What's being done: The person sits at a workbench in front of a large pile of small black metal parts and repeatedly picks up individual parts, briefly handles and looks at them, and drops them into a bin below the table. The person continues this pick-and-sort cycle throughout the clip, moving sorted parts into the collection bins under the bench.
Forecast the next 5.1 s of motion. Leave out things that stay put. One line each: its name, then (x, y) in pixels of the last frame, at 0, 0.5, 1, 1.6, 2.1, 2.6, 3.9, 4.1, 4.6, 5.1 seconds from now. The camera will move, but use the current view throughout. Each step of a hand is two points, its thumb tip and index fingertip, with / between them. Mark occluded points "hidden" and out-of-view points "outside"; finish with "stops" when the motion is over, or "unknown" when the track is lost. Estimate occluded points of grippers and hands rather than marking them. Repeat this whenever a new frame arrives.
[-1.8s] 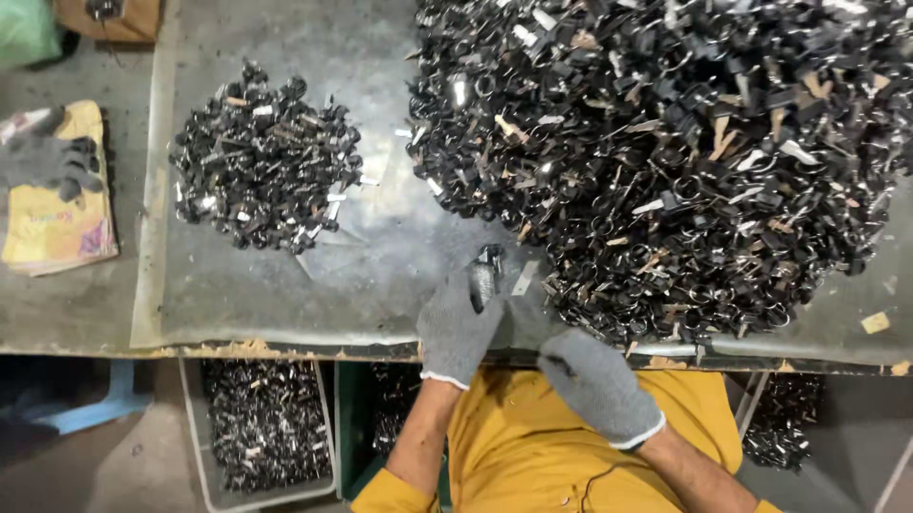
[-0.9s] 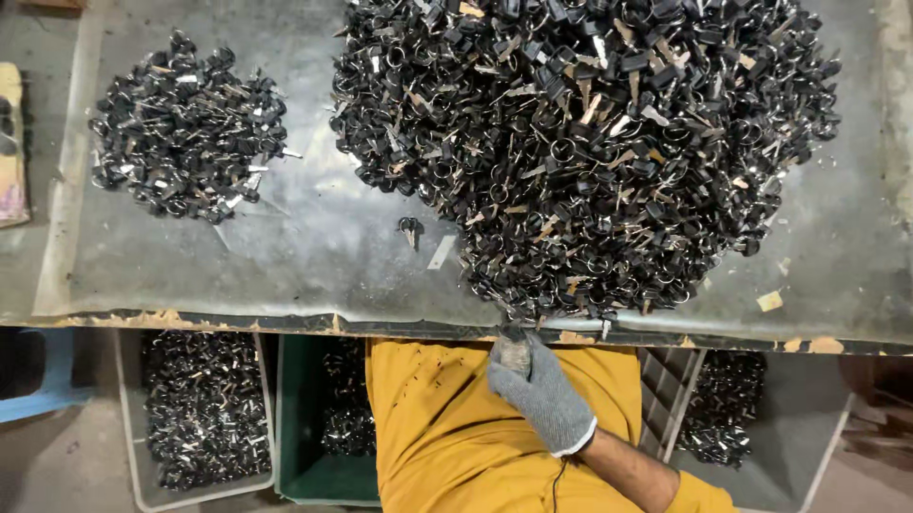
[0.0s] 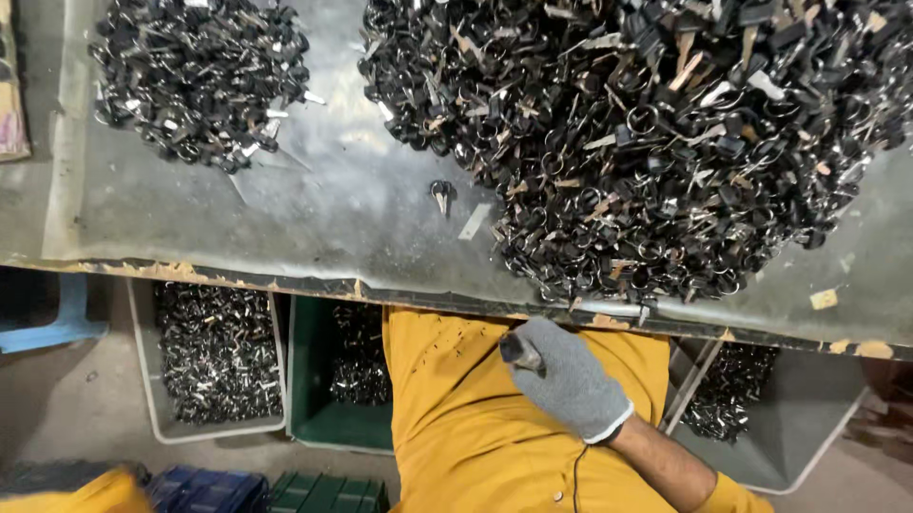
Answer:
small trimming tool with taped handle: (521, 351) (556, 284) (505, 281) (524, 279) (491, 272) hidden (471, 289) (468, 290) (455, 288) hidden
black-headed keys on a ring: (442, 194) (442, 194) (460, 219) (486, 280) (471, 268) (462, 274) (455, 274) (432, 272) (447, 276) (445, 273)
left hand: (176, 405)/(154, 402) (451, 212)/(431, 182) (457, 235)/(442, 201) (474, 283)/(483, 264) (464, 277)/(457, 261) (448, 285)/(452, 274) (438, 279)/(448, 252) (437, 287)/(417, 243) (432, 290)/(431, 279) (436, 292)/(438, 282)
right hand: (513, 366)/(524, 348) (551, 294)/(561, 281) (495, 298)/(496, 247) (508, 279)/(514, 264) (489, 291)/(510, 275) (485, 295)/(490, 287) (476, 302)/(482, 276) (474, 305)/(478, 282) (469, 303)/(467, 263) (473, 294)/(472, 288)

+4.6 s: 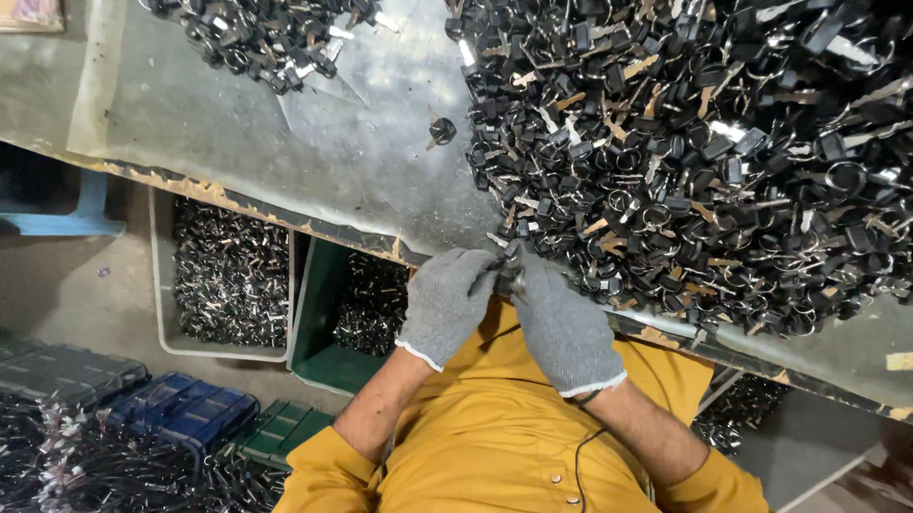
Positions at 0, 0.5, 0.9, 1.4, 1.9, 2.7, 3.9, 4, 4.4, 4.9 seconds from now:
small trimming tool with taped handle: (514, 278) hidden hidden hidden (516, 262) (543, 282) (522, 274) (517, 273) (519, 271) (534, 284)
black-headed keys on a ring: (505, 262) (509, 259) (510, 256) (501, 254) (501, 260) (512, 259) (505, 261) (506, 272) (338, 171) (62, 4)
black-headed keys on a ring: (442, 131) (442, 131) (442, 131) (442, 131) (442, 131) (442, 131) (442, 131) (442, 131) (442, 131) (442, 187)
left hand: (487, 274)/(488, 262) (491, 277)/(495, 267) (487, 274)/(495, 263) (483, 271)/(493, 242) (489, 274)/(498, 247) (530, 269)/(503, 257) (493, 275)/(497, 253) (494, 279)/(502, 264) (472, 260)/(479, 245) (451, 194)/(437, 179)
right hand: (521, 295)/(528, 252) (527, 286)/(528, 279) (528, 280)/(533, 276) (521, 285)/(528, 270) (511, 279)/(529, 256) (537, 300)/(549, 271) (523, 293)/(541, 284) (519, 285)/(536, 281) (518, 290)/(536, 282) (522, 297)/(538, 262)

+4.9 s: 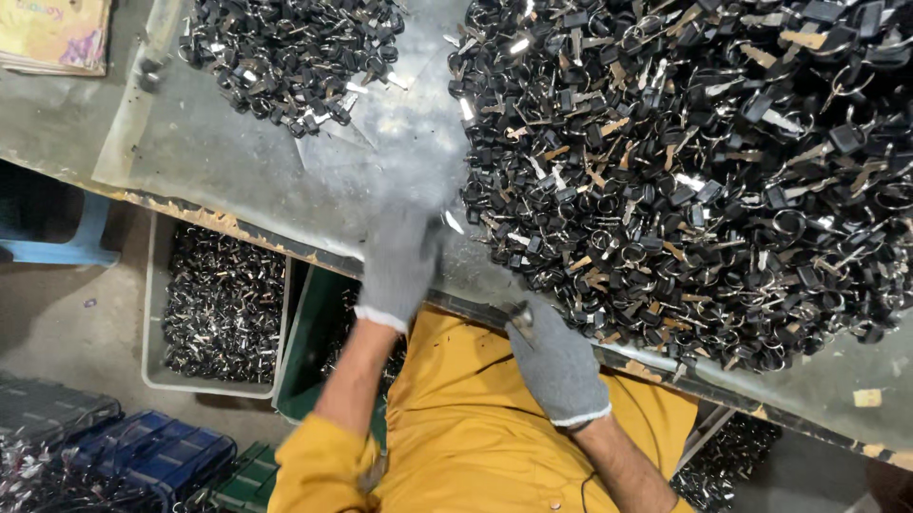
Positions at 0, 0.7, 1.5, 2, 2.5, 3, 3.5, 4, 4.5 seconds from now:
small trimming tool with taped handle: (522, 318) (547, 300) (502, 302) (507, 296) (513, 318) (504, 304) hidden hidden hidden
black-headed keys on a ring: (439, 225) (510, 303) (494, 292) (487, 281) (497, 283) (494, 283) (494, 285) (494, 288) (485, 283)
left hand: (447, 232)/(435, 218) (506, 318)/(512, 284) (482, 301)/(483, 293) (477, 299)/(469, 258) (511, 280)/(492, 277) (484, 295)/(477, 286) (477, 300)/(480, 293) (479, 302)/(481, 296) (473, 297)/(477, 262)
right hand: (511, 330)/(526, 297) (520, 318)/(538, 281) (507, 314)/(521, 306) (500, 314)/(515, 306) (512, 339)/(526, 299) (499, 322)/(511, 291) (507, 306)/(516, 302) (501, 309)/(515, 306) (507, 313)/(508, 305)

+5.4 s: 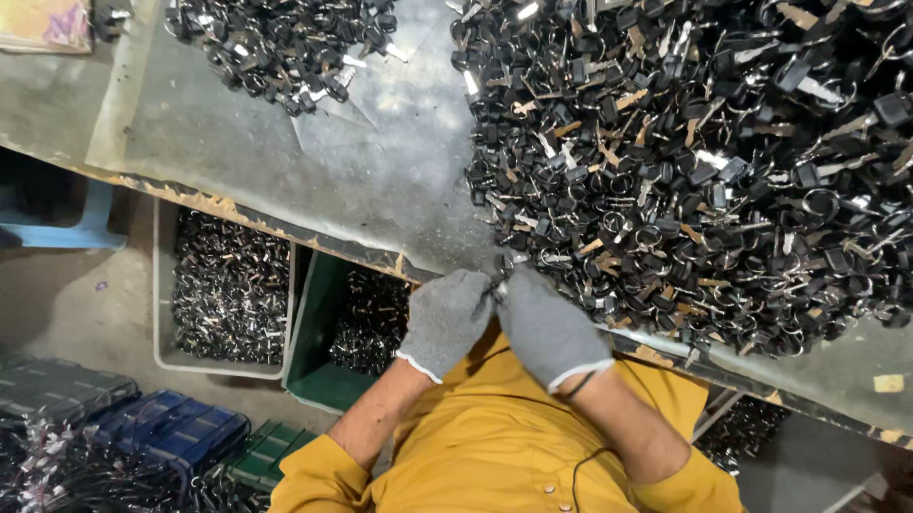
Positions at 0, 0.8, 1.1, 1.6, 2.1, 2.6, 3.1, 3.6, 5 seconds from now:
black-headed keys on a ring: hidden (514, 256) (505, 266) (502, 265) (501, 267) (496, 257) (502, 270) (503, 267) (491, 264)
left hand: (488, 294)/(486, 289) (508, 266)/(502, 263) (485, 278)/(491, 240) (488, 281)/(485, 269) (485, 278)/(489, 269) (483, 279)/(480, 231) (481, 283)/(484, 275) (489, 288)/(483, 287) (492, 283)/(477, 275)

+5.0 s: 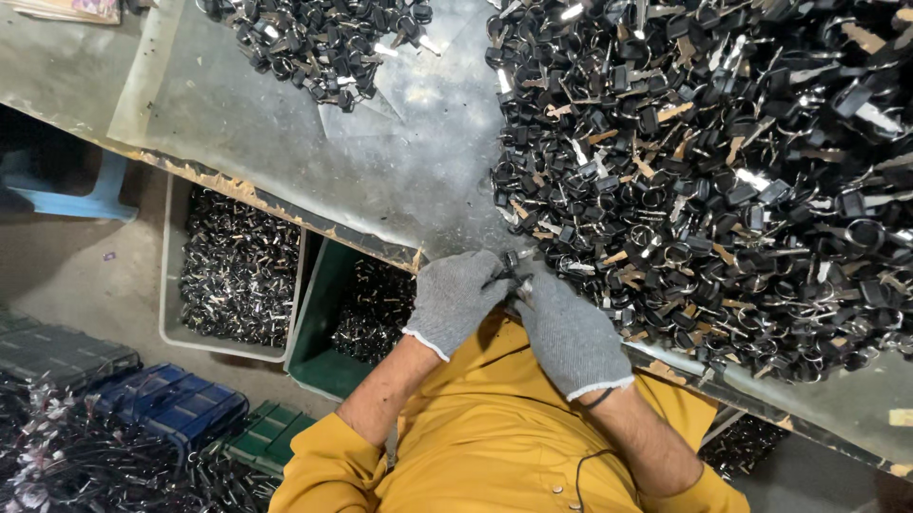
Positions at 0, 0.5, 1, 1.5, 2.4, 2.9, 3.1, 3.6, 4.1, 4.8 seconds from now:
black-headed keys on a ring: (508, 266) (515, 265) (519, 269) (520, 267) (515, 279) (522, 273) (522, 276) (329, 114) stops
black-headed keys on a ring: hidden hidden hidden hidden hidden hidden hidden hidden (471, 208) (516, 275)
left hand: (508, 286)/(493, 276) (502, 288)/(503, 280) (499, 281)/(500, 276) (497, 284)/(506, 269) (502, 285)/(494, 282) (496, 292)/(512, 273) (497, 289)/(509, 278) (495, 194)/(478, 182) (486, 219)/(470, 207) (498, 289)/(504, 277)
right hand: (517, 301)/(525, 279) (536, 291)/(537, 279) (526, 295)/(540, 287) (521, 296)/(536, 290) (523, 312)/(537, 284) (517, 305)/(529, 301) (528, 297)/(546, 283) (515, 302)/(536, 261) (513, 305)/(532, 261) (524, 302)/(536, 277)

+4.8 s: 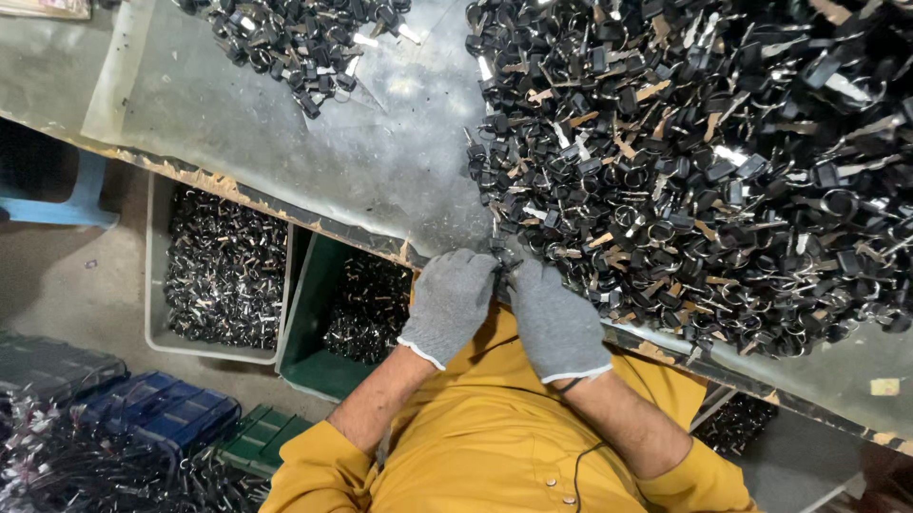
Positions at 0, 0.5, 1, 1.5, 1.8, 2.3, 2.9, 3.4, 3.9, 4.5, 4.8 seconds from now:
small trimming tool with taped handle: (509, 273) (512, 269) (509, 279) (510, 279) (487, 311) (514, 277) (509, 276) hidden hidden (515, 261) (505, 282)
black-headed keys on a ring: (504, 262) (496, 254) (507, 259) (493, 280) (503, 273) (498, 263) (501, 266) (503, 261) (511, 258) (503, 259) (511, 262)
left hand: (486, 277)/(491, 264) (487, 275)/(488, 237) (492, 278)/(489, 278) (492, 291)/(478, 290) (493, 264)/(522, 245) (497, 270)/(488, 255) (493, 271)/(488, 268) (486, 271)/(488, 268) (489, 271)/(497, 255) (486, 275)/(491, 255) (489, 281)/(483, 277)
right hand: (512, 289)/(523, 264) (509, 286)/(525, 277) (515, 288)/(527, 274) (507, 298)/(521, 262) (487, 330)/(503, 312) (509, 293)/(526, 266) (521, 286)/(529, 276) (519, 283)/(527, 277) (522, 279)/(532, 275) (511, 280)/(531, 271) (510, 299)/(529, 273)

